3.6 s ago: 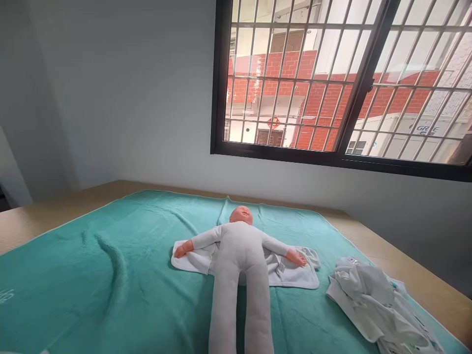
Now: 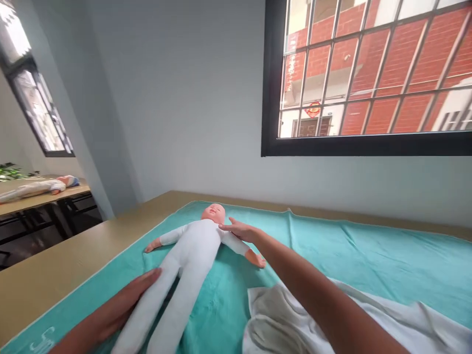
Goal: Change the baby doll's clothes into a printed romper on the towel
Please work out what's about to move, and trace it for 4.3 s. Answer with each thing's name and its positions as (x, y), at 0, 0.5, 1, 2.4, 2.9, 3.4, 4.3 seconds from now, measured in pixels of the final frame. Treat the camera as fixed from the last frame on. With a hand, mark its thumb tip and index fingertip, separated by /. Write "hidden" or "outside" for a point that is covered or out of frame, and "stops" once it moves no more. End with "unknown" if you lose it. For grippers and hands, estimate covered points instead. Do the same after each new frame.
plain white baby shirt: (361, 320) (326, 308) (339, 302) hidden hidden hidden hidden

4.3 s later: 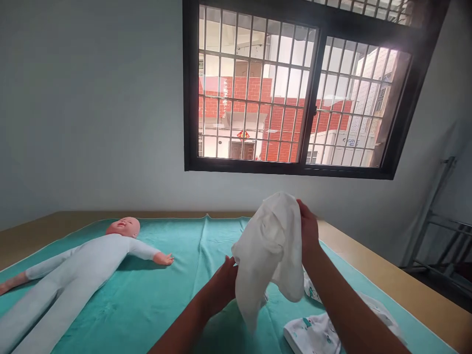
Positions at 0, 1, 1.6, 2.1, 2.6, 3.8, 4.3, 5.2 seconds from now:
white baby top with teal print: (269, 251) (245, 276) (263, 267) (238, 249) (250, 283) (248, 278) (229, 260) (238, 284)
left hand: (234, 256)/(252, 252) (210, 274)/(212, 270) (207, 225)/(193, 209) (205, 232)/(198, 231) (188, 204)/(186, 225) (203, 236)/(197, 240) (184, 227)/(182, 228) (217, 266)/(219, 256)
right hand: (298, 203)/(289, 212) (267, 261)/(267, 258) (301, 221)/(301, 221) (277, 218)/(271, 214) (280, 261)/(267, 240) (295, 242)/(283, 240) (268, 249)/(273, 253) (266, 248)/(265, 257)

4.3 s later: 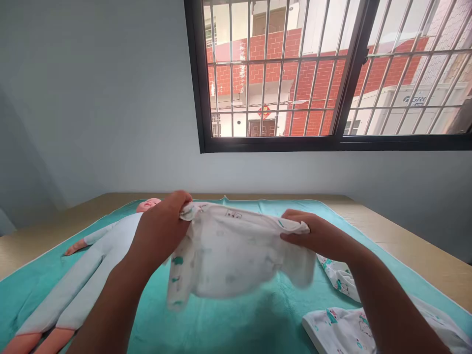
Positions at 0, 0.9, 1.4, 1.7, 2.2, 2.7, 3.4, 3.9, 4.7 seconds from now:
white baby top with teal print: (236, 251) (253, 266) (251, 265) (246, 256) (239, 256) (248, 259) (252, 265) (253, 270) (243, 272)
left hand: (190, 212)/(189, 212) (233, 247)/(235, 238) (245, 278)/(249, 253) (272, 299)/(273, 269) (268, 282)/(271, 281) (268, 285)/(273, 287) (265, 275)/(272, 275) (239, 309)/(247, 299) (223, 301)/(228, 305)
right hand: (286, 239)/(291, 243) (286, 233)/(285, 241) (285, 250)/(282, 251) (283, 253)/(280, 251) (278, 258)/(276, 259) (292, 242)/(286, 239) (302, 241)/(292, 234) (281, 252)/(277, 252) (288, 324)/(276, 286)

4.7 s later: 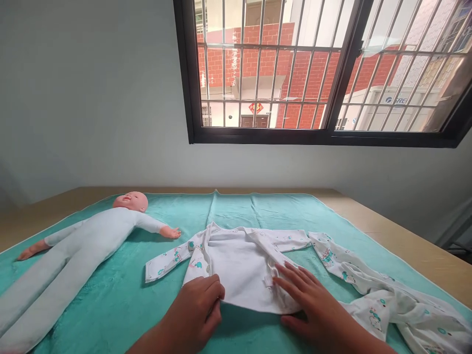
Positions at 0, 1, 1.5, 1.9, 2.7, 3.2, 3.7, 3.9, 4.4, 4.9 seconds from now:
white baby top with teal print: (237, 267) (238, 280) (240, 281) (238, 281) (242, 280) (238, 279) (232, 282) (235, 282) stops
left hand: (216, 301)/(220, 305) (181, 253)/(181, 249) (159, 246)/(161, 245) (183, 252)/(188, 237) (218, 285)/(224, 276) (205, 274)/(215, 267) (204, 284)/(215, 272) (209, 284)/(219, 273) (214, 270)/(217, 264) (195, 268)/(201, 256)
right hand: (286, 319)/(272, 280) (317, 292)/(307, 300) (297, 292)/(288, 293) (295, 300)/(281, 287) (293, 290)/(281, 281) (240, 254)/(239, 243) (217, 234)/(214, 229) (223, 231)/(218, 231) (223, 231)/(218, 231) (218, 230)/(211, 225)

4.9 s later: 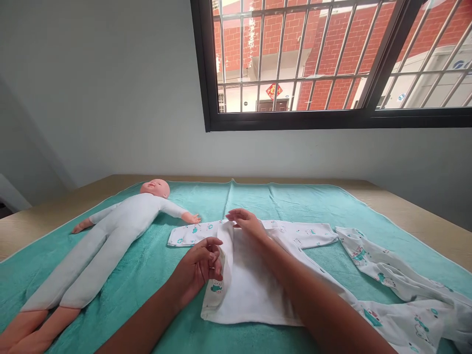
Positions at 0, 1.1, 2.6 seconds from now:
white baby top with teal print: (254, 270) (256, 272) (248, 258)
right hand: (236, 219)/(229, 214) (221, 235)/(221, 220) (318, 265)/(328, 269)

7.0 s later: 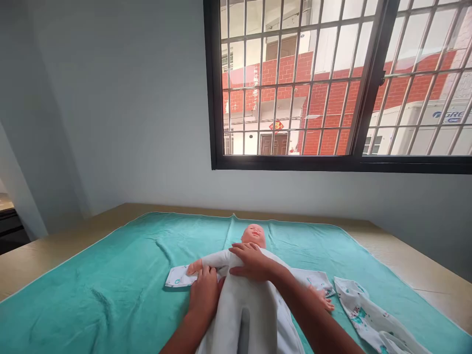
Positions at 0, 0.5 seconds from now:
white baby top with teal print: (218, 305) (205, 307)
left hand: (219, 276)/(216, 276) (211, 265)/(212, 266)
right hand: (232, 271)/(228, 249) (220, 260)/(215, 250)

